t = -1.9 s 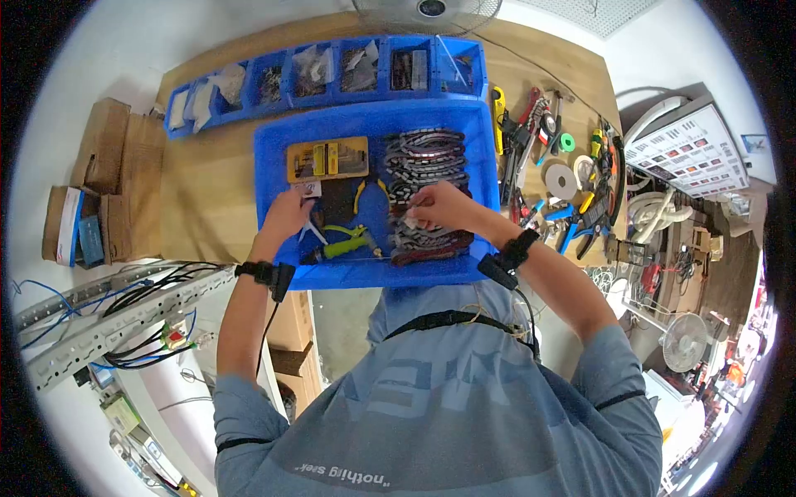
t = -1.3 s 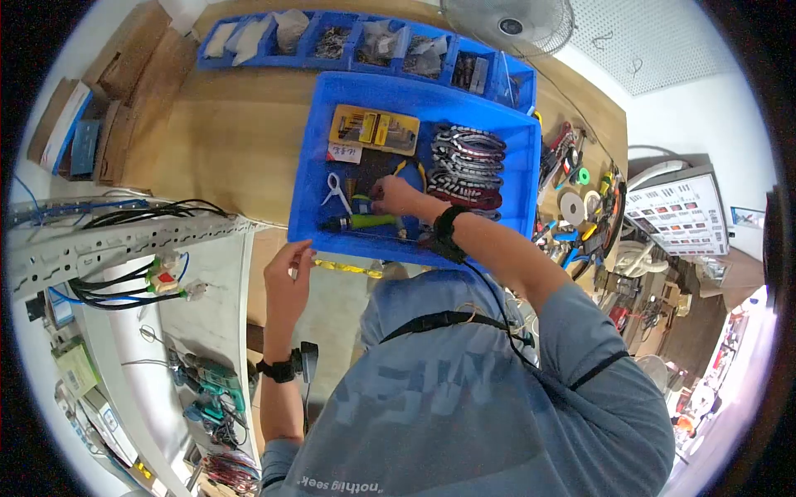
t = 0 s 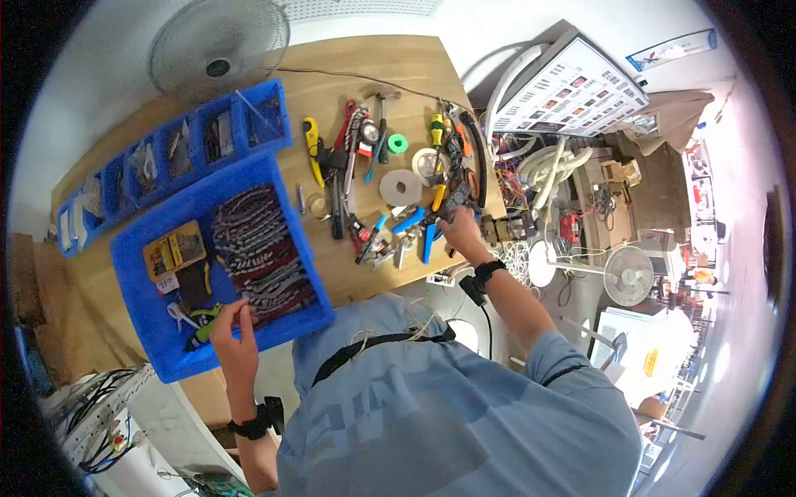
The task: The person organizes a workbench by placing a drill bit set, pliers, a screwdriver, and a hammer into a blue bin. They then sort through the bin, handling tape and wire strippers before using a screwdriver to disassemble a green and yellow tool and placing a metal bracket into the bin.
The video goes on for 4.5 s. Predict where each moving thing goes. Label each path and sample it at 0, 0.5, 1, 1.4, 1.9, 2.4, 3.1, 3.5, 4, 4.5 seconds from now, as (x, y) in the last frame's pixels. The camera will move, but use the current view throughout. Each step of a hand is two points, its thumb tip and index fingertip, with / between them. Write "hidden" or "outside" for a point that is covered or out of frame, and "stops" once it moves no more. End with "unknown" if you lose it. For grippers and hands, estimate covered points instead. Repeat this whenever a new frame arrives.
black bit holder strip: (458, 196) (457, 186) (446, 184) (284, 249) (221, 289) stops
black corded tool with orange tip: (455, 155) (455, 155) (455, 155) (455, 155) (455, 155) (455, 155) (455, 155) (455, 155) (455, 155) (451, 137)
left hand: (245, 310)/(246, 303) (334, 270)/(329, 263) (325, 288)/(320, 282) (258, 337)/(256, 330) (193, 381)/(193, 374) (180, 380)/(181, 374) (179, 358)/(179, 351) (211, 331)/(213, 325) (305, 302)/(304, 295) (340, 304)/(336, 297)
right hand: (441, 224)/(454, 214) (443, 205)/(460, 204) (445, 188)/(455, 184) (295, 261)/(306, 252) (232, 295)/(234, 285) (237, 293)/(236, 280) (225, 278)/(230, 270) (361, 224)/(373, 219) (454, 184)/(463, 185) (442, 147)/(454, 145)

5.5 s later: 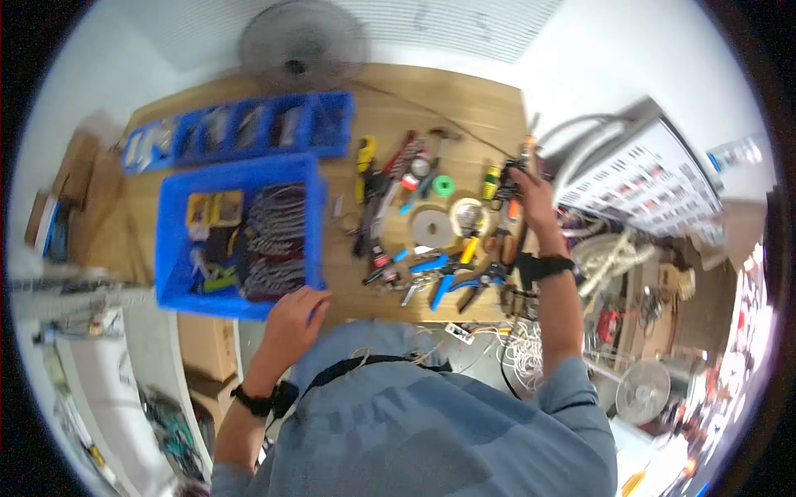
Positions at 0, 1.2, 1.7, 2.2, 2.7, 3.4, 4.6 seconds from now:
black corded tool with orange tip: (512, 178) (237, 261) stops
wide white tape roll: (432, 227) (432, 227) (432, 227) (432, 227) (432, 227) (432, 227) (398, 259)
left hand: (326, 307)/(326, 296) (175, 317)/(176, 311) (165, 307)/(167, 301) (164, 301)/(167, 296) (171, 295)/(175, 288) (210, 290)/(215, 285) (379, 249)/(394, 254)
right hand: (513, 176)/(510, 174) (229, 255)/(247, 257) (237, 260)/(253, 240) (243, 255)/(248, 232) (231, 256)/(236, 241) (371, 265)/(384, 263) (427, 255)/(421, 266)

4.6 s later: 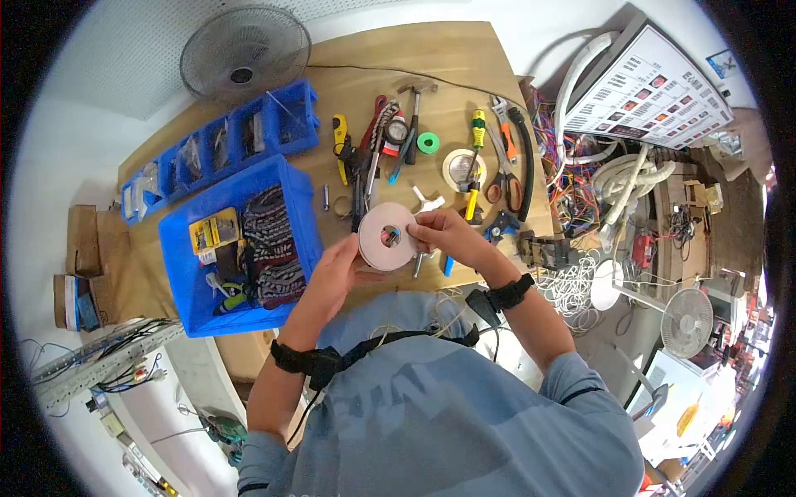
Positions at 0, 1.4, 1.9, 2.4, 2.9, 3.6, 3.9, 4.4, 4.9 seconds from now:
wide white tape roll: (389, 236) (226, 264) stops
dark blue and black wire stripper: (498, 229) (498, 229) (498, 229) (498, 229) (488, 240) (488, 229) (369, 232) (235, 285) (199, 283)
left hand: (355, 236)/(376, 236) (229, 276)/(221, 273) (218, 266)/(216, 264) (226, 269)/(224, 255) (254, 286)/(253, 276) (307, 292)/(305, 282) (317, 300)/(313, 287) (237, 314)/(245, 313) (205, 299)/(205, 306)
right hand: (411, 228)/(409, 240) (336, 247)/(338, 251) (335, 263)/(339, 263) (392, 281)/(395, 282) (480, 247)/(494, 244) (483, 238)/(487, 250) (371, 251)/(382, 251) (249, 297)/(259, 285) (239, 285)/(247, 277)

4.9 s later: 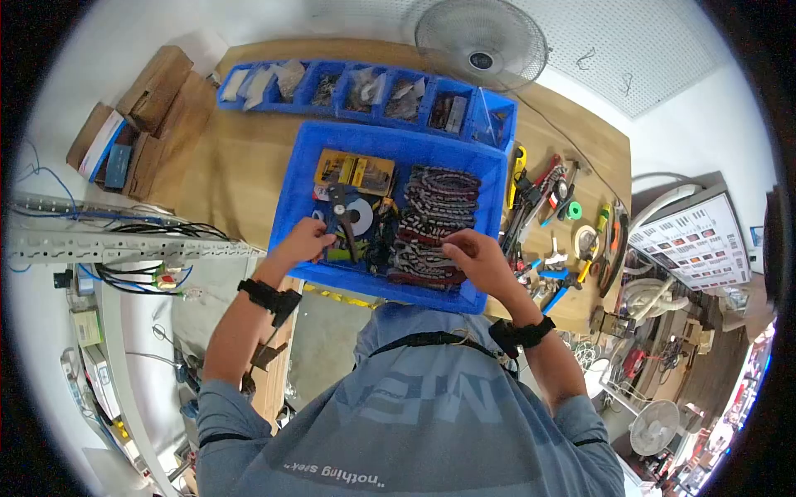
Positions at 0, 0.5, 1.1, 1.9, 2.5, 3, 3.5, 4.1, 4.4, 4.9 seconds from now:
dark blue and black wire stripper: (338, 216) (318, 218) stops
blue-handled crimping pliers: (558, 282) (558, 282) (558, 282) (558, 282) (563, 287) (577, 289) (573, 272) (381, 219) (346, 221) (347, 221)
black marker with blue cap: (525, 271) (525, 271) (525, 271) (525, 271) (530, 269) (536, 264) (521, 245) (309, 237) (282, 234) (292, 220)
left hand: (334, 238)/(326, 245) (310, 231)/(304, 226) (330, 255)/(322, 244) (430, 229)/(428, 213) (521, 282)/(516, 271) (527, 285)/(521, 282) (516, 278)/(510, 274) (326, 271)/(326, 268) (295, 269)/(295, 263) (301, 256)/(301, 253)
right hand: (446, 249)/(447, 244) (476, 253)/(474, 251) (497, 256)/(494, 258) (552, 299)/(554, 309) (557, 305)/(560, 310) (573, 309)/(565, 313) (571, 301)/(561, 302) (403, 249)/(407, 246) (363, 243)/(374, 243) (362, 243)/(376, 234)

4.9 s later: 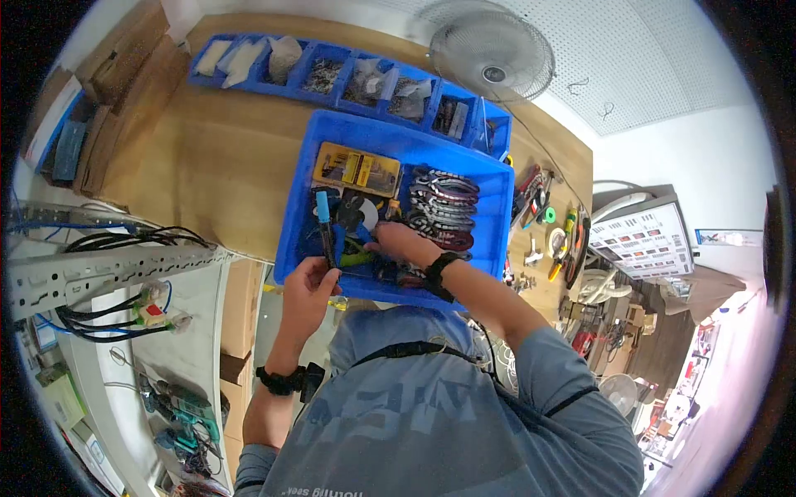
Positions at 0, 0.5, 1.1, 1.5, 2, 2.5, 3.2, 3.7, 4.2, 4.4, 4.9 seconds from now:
black marker with blue cap: (326, 227) (333, 219) (335, 225) (336, 226) (332, 227) (314, 228) (307, 233) stops
left hand: (335, 270)/(331, 265) (337, 262)/(333, 257) (331, 266)/(323, 261) (325, 254)/(318, 249) (332, 250)/(324, 229) (324, 254)/(320, 226) (353, 243)/(345, 233) (484, 275)/(476, 266) (523, 294)/(517, 284) (528, 295)/(522, 285) (534, 292)/(530, 281)
right hand: (370, 247)/(382, 237) (397, 270)/(391, 246) (387, 253)/(387, 243) (424, 251)/(427, 243) (465, 275)/(469, 269) (461, 276)/(469, 274) (524, 258)/(524, 256) (554, 256)/(564, 250) (552, 252)/(555, 249) (560, 253)/(562, 250) (560, 267)/(561, 262)

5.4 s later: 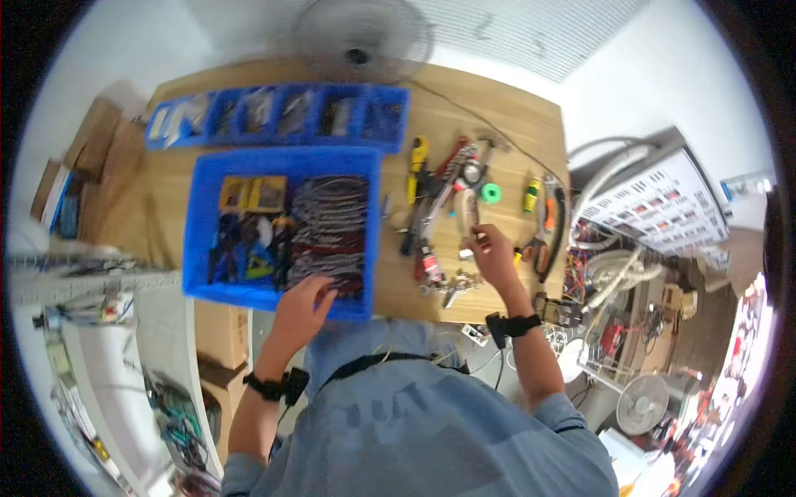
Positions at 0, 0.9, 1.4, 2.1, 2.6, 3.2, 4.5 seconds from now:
cream masking tape roll: (466, 212) (242, 196) (232, 192) stops
small yellow-handled screwdriver: (475, 217) (233, 196) (228, 190) (290, 200) hidden hidden hidden
left hand: (332, 293)/(328, 281) (198, 281)/(201, 275) (197, 266)/(201, 261) (205, 263)/(209, 258) (207, 283)/(209, 277) (244, 287)/(248, 281) (390, 308)/(386, 297)
right hand: (466, 241)/(474, 230) (244, 212)/(244, 207) (239, 206)/(239, 199) (292, 213)/(295, 199) (276, 225)/(283, 216) (380, 235)/(385, 228) (547, 244)/(547, 249)

